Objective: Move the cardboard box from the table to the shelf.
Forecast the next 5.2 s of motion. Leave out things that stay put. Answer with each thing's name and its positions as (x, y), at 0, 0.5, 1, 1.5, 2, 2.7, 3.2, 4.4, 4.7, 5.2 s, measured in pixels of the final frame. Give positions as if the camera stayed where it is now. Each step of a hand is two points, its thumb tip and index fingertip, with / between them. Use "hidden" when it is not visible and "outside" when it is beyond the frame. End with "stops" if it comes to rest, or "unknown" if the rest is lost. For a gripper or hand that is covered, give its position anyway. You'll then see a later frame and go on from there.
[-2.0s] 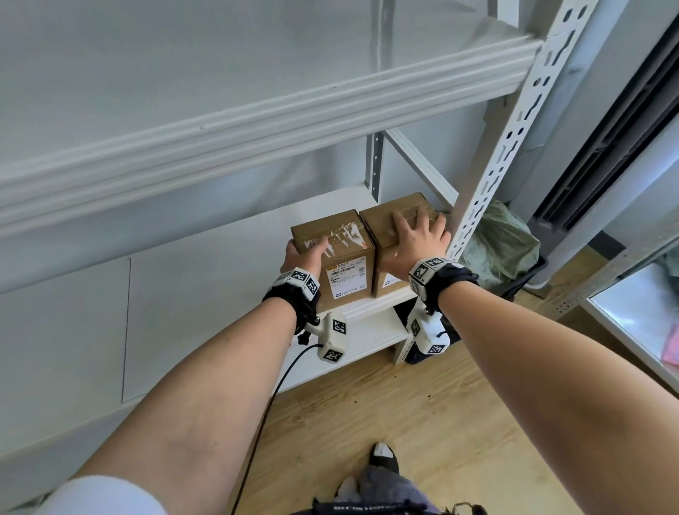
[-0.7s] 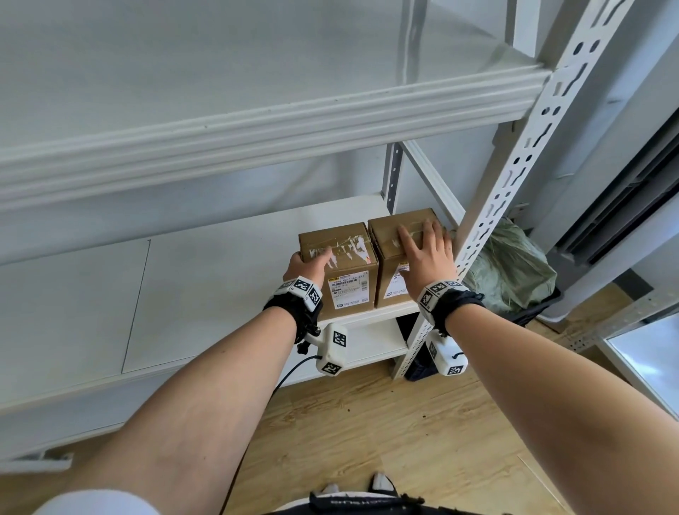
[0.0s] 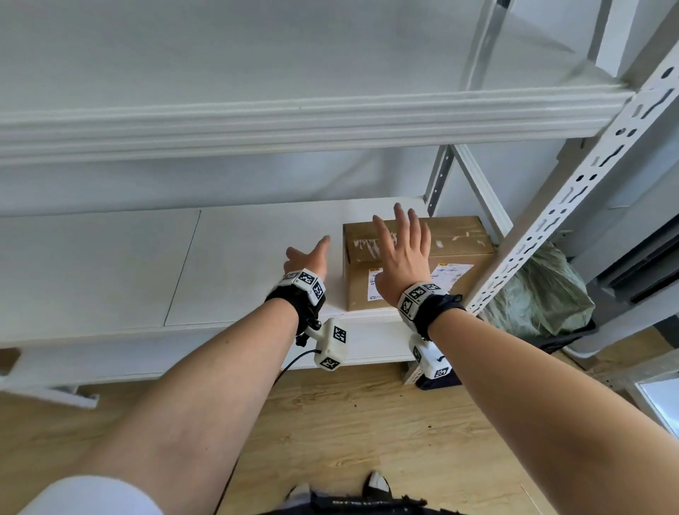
left hand: (324, 237)/(290, 252) (177, 300)/(170, 296) (39, 341)/(28, 328) outside outside outside outside outside outside outside
right hand: (391, 269)/(380, 215) (226, 311)/(220, 263) (64, 333)/(61, 283) outside outside outside outside outside outside outside

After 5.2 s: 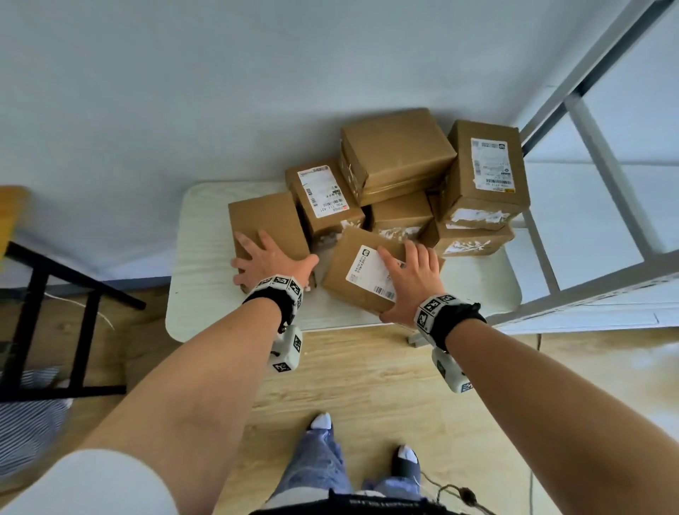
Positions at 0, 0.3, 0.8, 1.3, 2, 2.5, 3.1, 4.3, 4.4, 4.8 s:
cardboard box with shipping label: (373, 273) (383, 278) (466, 337) (639, 453) outside outside outside outside outside outside
plain-sided cardboard box with white scuffs: (269, 238) (270, 240) (339, 299) (522, 404) outside outside outside outside outside outside
left hand: (315, 258)/(260, 232) (318, 268)/(259, 239) (405, 342)/(332, 303) (590, 484)/(525, 406) outside outside outside outside outside outside
right hand: (378, 318)/(383, 247) (387, 330)/(395, 252) (472, 405)/(489, 316) outside outside outside outside outside outside outside

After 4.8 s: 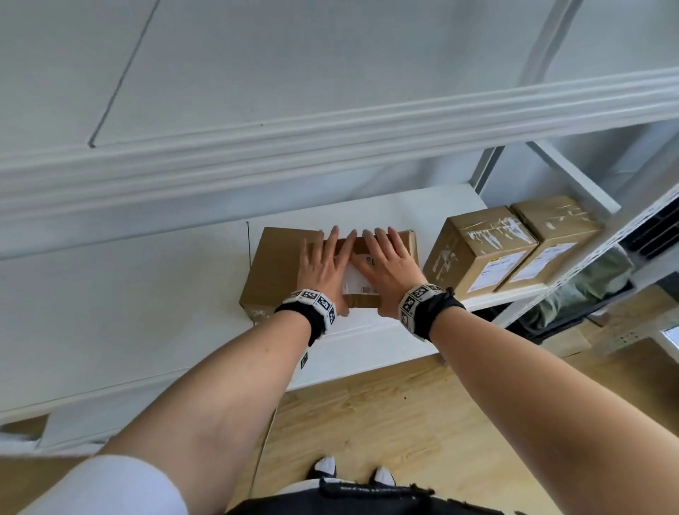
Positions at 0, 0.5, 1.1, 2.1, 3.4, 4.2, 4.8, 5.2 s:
cardboard box with shipping label: (369, 269) (368, 243) (400, 263) (426, 256) stops
plain-sided cardboard box with white scuffs: (278, 272) (278, 272) (278, 272) (281, 271) (299, 257) (349, 273) (336, 275) (350, 275)
left hand: (345, 312)/(349, 231) (364, 298)/(325, 229) (397, 283)/(363, 228) (345, 280)/(317, 235) (261, 244)/(244, 242) (342, 267)/(316, 246) (300, 277)/(288, 271) (241, 298)/(228, 295)
right hand: (380, 302)/(352, 245) (391, 251)/(430, 212) (446, 273)/(431, 249) (386, 282)/(380, 236) (301, 238)/(312, 212) (376, 268)/(368, 263) (339, 279)/(340, 263) (271, 302)/(268, 271)

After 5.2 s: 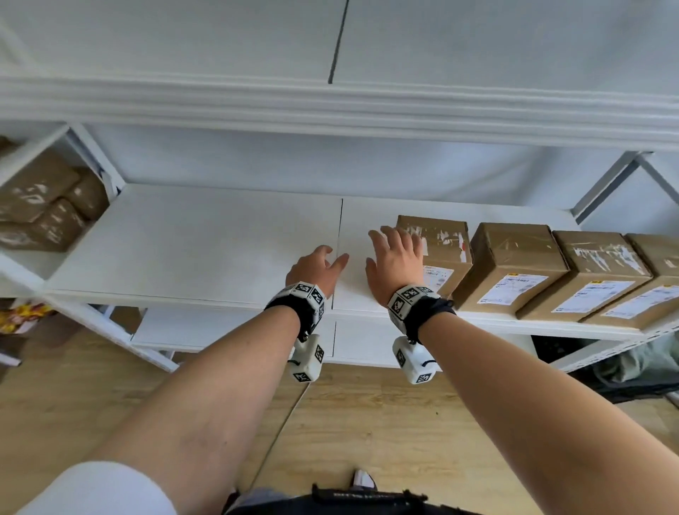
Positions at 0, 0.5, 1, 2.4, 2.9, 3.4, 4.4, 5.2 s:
cardboard box with yellow-marked label: (32, 186) (32, 186) (32, 186) (32, 186) (32, 186) (35, 180) outside outside
left hand: (346, 252)/(331, 248) (189, 275)/(178, 260) (114, 293)/(88, 256) outside outside outside outside outside
right hand: (370, 262)/(374, 235) (216, 278)/(222, 249) (124, 289)/(133, 255) outside outside outside/(16, 168) outside outside

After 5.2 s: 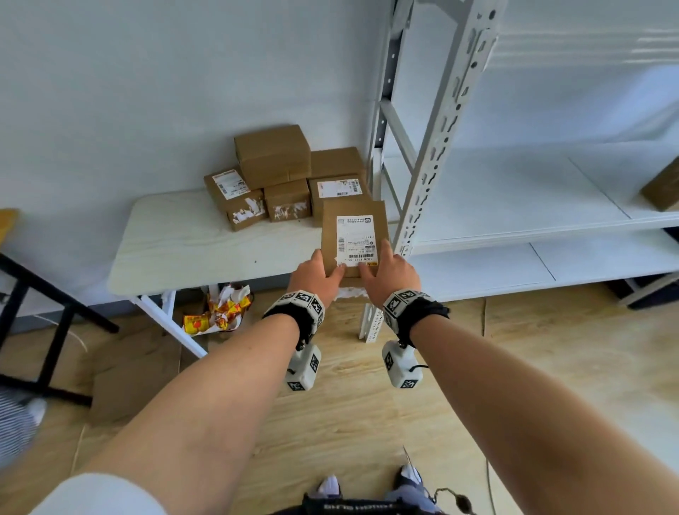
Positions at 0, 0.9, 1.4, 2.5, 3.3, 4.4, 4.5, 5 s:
cardboard box with yellow-marked label: (355, 243) (562, 234) (610, 183) (663, 156) (669, 169) outside outside (678, 167)
left hand: (341, 263)/(324, 258) (559, 247)/(532, 242) (599, 185)/(578, 182) (665, 148)/(630, 139) (667, 173)/(672, 132) (668, 177)/(651, 130) (657, 180)/(639, 136) (548, 216)/(525, 169)
right hand: (362, 261)/(385, 238) (579, 252)/(595, 243) (619, 192)/(633, 193) outside/(677, 169) outside outside outside (558, 192)/(571, 164)

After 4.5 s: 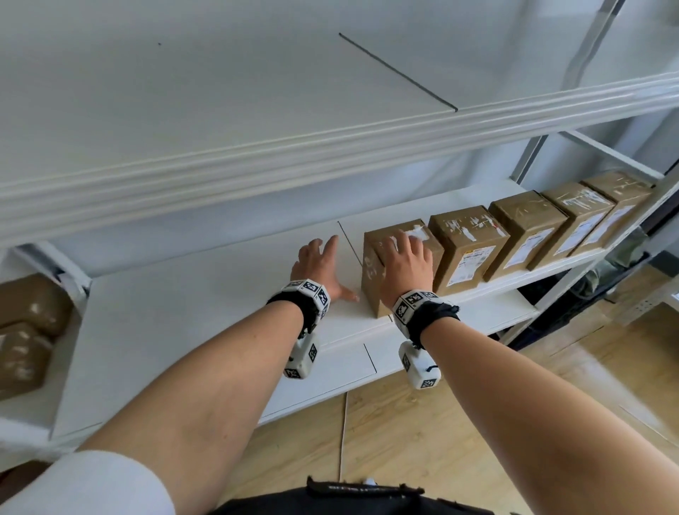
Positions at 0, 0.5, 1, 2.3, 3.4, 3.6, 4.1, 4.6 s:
cardboard box with yellow-marked label: (400, 263) (374, 282) stops
left hand: (358, 299)/(334, 237) (177, 402)/(151, 325) (23, 502)/outside outside outside outside outside outside
right hand: (382, 271)/(385, 242) (169, 371)/(193, 319) outside/(22, 403) outside outside outside outside outside

